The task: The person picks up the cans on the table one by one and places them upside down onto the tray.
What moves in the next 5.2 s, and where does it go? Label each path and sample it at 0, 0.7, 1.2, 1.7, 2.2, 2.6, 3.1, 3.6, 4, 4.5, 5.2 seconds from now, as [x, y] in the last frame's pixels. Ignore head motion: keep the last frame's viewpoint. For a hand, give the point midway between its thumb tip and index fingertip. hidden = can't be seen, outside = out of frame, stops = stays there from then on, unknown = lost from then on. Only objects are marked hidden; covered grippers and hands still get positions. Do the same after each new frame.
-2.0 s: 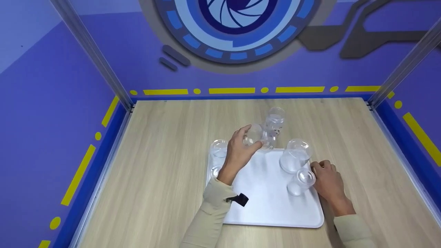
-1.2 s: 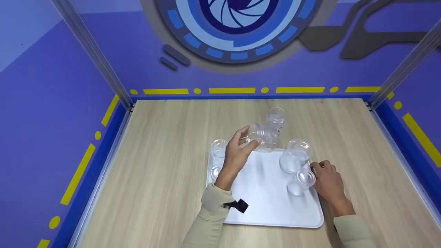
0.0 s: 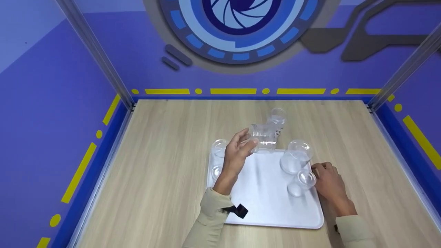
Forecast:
short wide clear plastic jar: [263, 138] [262, 138] [263, 140] [265, 140] [270, 143] [273, 145] [275, 147] [276, 149] [277, 150] stops
left hand: [254, 137] [254, 137] [254, 138] [256, 139] [261, 142] [264, 144] [266, 145] stops
right hand: [314, 172] [318, 158] [320, 154] [319, 150] [309, 149] [299, 148] [295, 148] [290, 149] stops

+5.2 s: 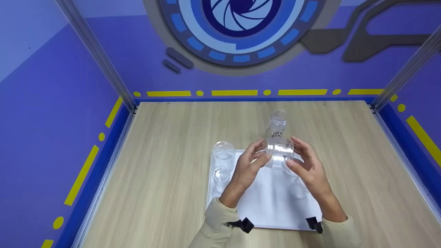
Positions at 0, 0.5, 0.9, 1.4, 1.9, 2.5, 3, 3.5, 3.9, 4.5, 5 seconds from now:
short wide clear plastic jar: [280, 153] [281, 153] [282, 153] [281, 155] [281, 158] [280, 161] [281, 164] [279, 168] [278, 169] [275, 172] [273, 177]
left hand: [268, 149] [258, 142] [250, 138] [233, 135] [221, 134] [214, 139] [212, 144] [209, 150] [209, 156] [212, 161] [213, 164]
right hand: [292, 152] [294, 151] [294, 152] [291, 153] [289, 156] [285, 159] [284, 162] [281, 165] [279, 167] [275, 170] [272, 173]

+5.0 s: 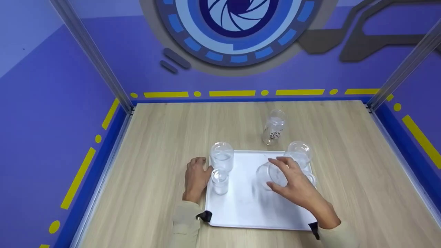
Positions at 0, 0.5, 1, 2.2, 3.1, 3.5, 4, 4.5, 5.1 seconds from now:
short wide clear plastic jar: [271, 177] [267, 181] [264, 183] [261, 187] stops
right hand: [271, 174] [266, 177] [263, 179] [257, 185] [256, 188] [256, 189] [257, 189] [256, 189] [260, 180]

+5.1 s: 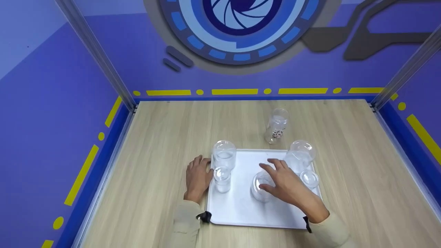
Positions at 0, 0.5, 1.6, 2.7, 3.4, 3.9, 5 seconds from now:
right hand: [262, 178] [265, 171] [273, 151] [279, 131] [280, 121] [280, 115] [277, 115]

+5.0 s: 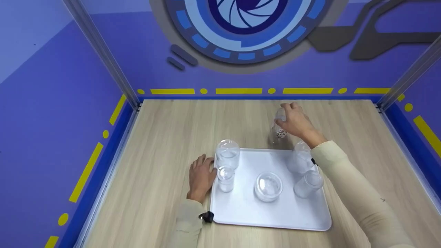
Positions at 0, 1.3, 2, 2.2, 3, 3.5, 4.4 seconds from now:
tall clear bottle with patterned label: [280, 126] [282, 127] [283, 126] [282, 127] [282, 129] [280, 133] [282, 140]
right hand: [281, 115] [290, 114] [297, 115] [297, 116] [304, 119] [304, 125] [309, 136]

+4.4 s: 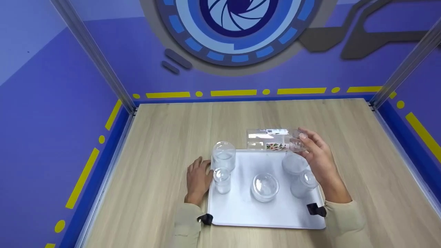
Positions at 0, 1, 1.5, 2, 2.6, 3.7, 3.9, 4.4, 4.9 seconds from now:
tall clear bottle with patterned label: [276, 141] [278, 145] [278, 146] [275, 147] [272, 149] [269, 150] [266, 147] [255, 144] [249, 142]
left hand: [214, 168] [207, 153] [212, 141] [232, 140] [249, 143] [249, 144] [245, 143] [240, 140] [239, 138]
right hand: [302, 135] [304, 140] [304, 141] [301, 142] [297, 143] [297, 145] [301, 144] [312, 147] [317, 150]

